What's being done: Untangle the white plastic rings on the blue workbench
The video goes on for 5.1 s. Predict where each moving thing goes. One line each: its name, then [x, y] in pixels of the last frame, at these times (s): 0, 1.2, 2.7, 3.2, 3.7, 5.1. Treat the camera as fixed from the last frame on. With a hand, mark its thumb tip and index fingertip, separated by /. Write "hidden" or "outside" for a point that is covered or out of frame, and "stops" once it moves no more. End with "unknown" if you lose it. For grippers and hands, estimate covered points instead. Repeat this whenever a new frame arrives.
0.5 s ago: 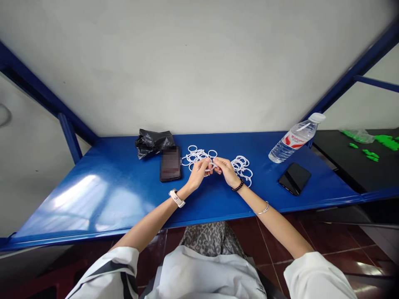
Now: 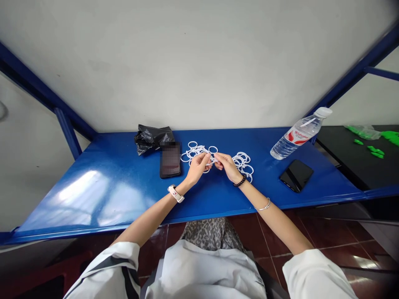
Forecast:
white plastic ring: [211, 159] [205, 153] [206, 153] [206, 154] [207, 153] [210, 150]
left hand: [211, 153]/[209, 164] [210, 150]/[208, 149] [208, 149]/[211, 150] [208, 148]/[211, 151] [208, 149]/[211, 147] [215, 156]/[217, 161]
right hand: [214, 153]/[216, 163] [211, 156]/[210, 161] [208, 161]/[207, 167] [209, 159]/[211, 167] [208, 161]/[207, 163] [213, 155]/[212, 159]

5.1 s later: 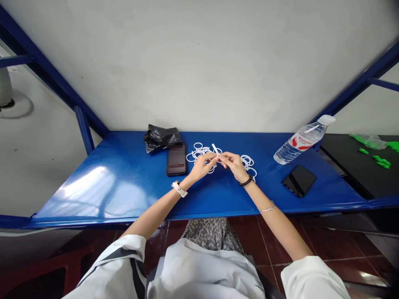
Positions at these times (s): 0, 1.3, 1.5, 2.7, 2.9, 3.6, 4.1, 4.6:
left hand: [221, 156]/[222, 162] [220, 157]/[218, 166] [220, 157]/[219, 165] [215, 154]/[214, 156] [213, 155]/[214, 156] [211, 149]/[214, 150] [213, 150]/[216, 149] [216, 152]/[216, 156]
right hand: [219, 156]/[218, 160] [219, 158]/[219, 162] [218, 158]/[219, 163] [218, 156]/[216, 156] [223, 152]/[219, 153] [216, 157]/[220, 164] [212, 163]/[219, 169] [224, 153]/[220, 161]

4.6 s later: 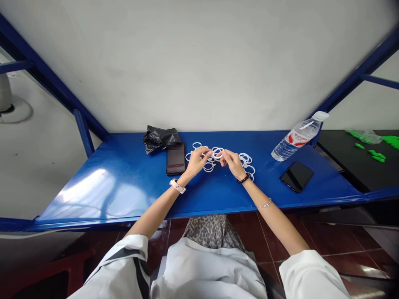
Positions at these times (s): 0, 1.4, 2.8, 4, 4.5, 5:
white plastic ring: hidden hidden [239, 154] [216, 157] [217, 161] [216, 163]
left hand: [214, 151]/[214, 154] [212, 150]/[212, 153] [211, 159]/[216, 158] [216, 154]/[211, 163] [216, 157]/[212, 163] [217, 158]/[211, 166]
right hand: [222, 152]/[218, 160] [215, 160]/[208, 157] [240, 149]/[234, 150] [218, 156]/[221, 166] [218, 157]/[221, 166] [217, 159]/[220, 167]

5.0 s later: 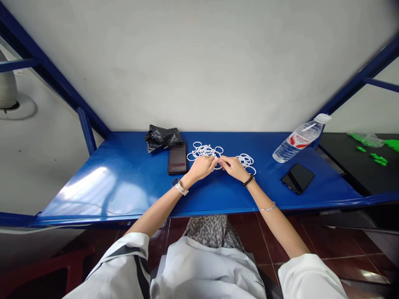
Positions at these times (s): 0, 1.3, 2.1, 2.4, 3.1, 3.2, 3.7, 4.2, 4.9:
white plastic ring: hidden hidden hidden hidden [239, 160] [239, 159] [218, 157] stops
left hand: [218, 158]/[212, 166] [216, 155]/[215, 164] [214, 155]/[214, 154] [213, 157]/[212, 156] [213, 159]/[212, 156] [214, 159]/[212, 156] [217, 156]/[215, 157] stops
right hand: [218, 160]/[221, 168] [217, 160]/[218, 167] [236, 147]/[232, 152] [241, 146]/[238, 151] [234, 161]/[237, 162] [235, 159]/[237, 161] [221, 159]/[220, 161] [224, 157]/[219, 153] [223, 156]/[221, 154]

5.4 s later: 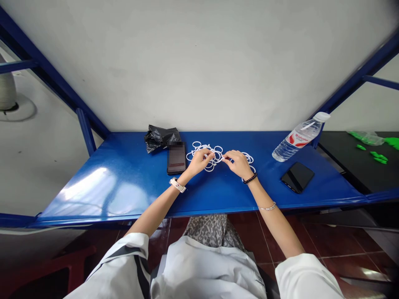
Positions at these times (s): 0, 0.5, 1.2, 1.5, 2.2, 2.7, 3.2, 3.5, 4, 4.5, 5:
white plastic ring: hidden hidden hidden [235, 163] [235, 162] [230, 160] [221, 167] [221, 167] [216, 153] [217, 154] [217, 156]
left hand: [216, 152]/[215, 158] [217, 153]/[215, 160] [217, 153]/[214, 161] [211, 150]/[210, 157] [202, 149]/[202, 153] [207, 150]/[208, 152] [222, 161]/[218, 160] [225, 161]/[219, 166] [216, 149]/[212, 156] [216, 148]/[214, 158] [217, 150]/[213, 161]
right hand: [222, 158]/[222, 160] [222, 158]/[224, 163] [221, 159]/[223, 164] [229, 152]/[227, 153] [235, 158]/[232, 159] [229, 156]/[226, 157] [221, 160]/[215, 162] [219, 160]/[219, 161] [220, 158]/[219, 153] [222, 154]/[221, 154] [223, 155]/[224, 158]

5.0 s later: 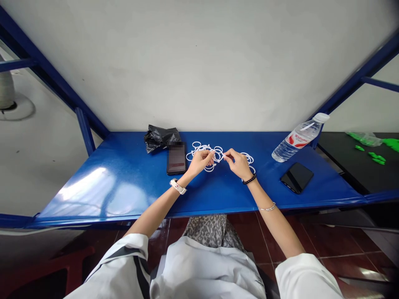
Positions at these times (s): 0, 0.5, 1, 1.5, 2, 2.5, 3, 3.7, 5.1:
white plastic ring: hidden hidden hidden hidden hidden hidden hidden [237, 158] [219, 157]
left hand: [217, 151]/[213, 162] [217, 152]/[212, 162] [217, 152]/[212, 163] [217, 153]/[212, 163] [216, 152]/[211, 163] [206, 150]/[199, 159] [202, 150]/[198, 159] [202, 150]/[200, 157] [218, 154]/[215, 158]
right hand: [224, 155]/[224, 158] [223, 157]/[224, 160] [224, 157]/[225, 162] [224, 156]/[225, 161] [223, 157]/[221, 156] [232, 152]/[229, 155] [241, 156]/[239, 153] [244, 157]/[236, 153] [220, 158]/[218, 155]

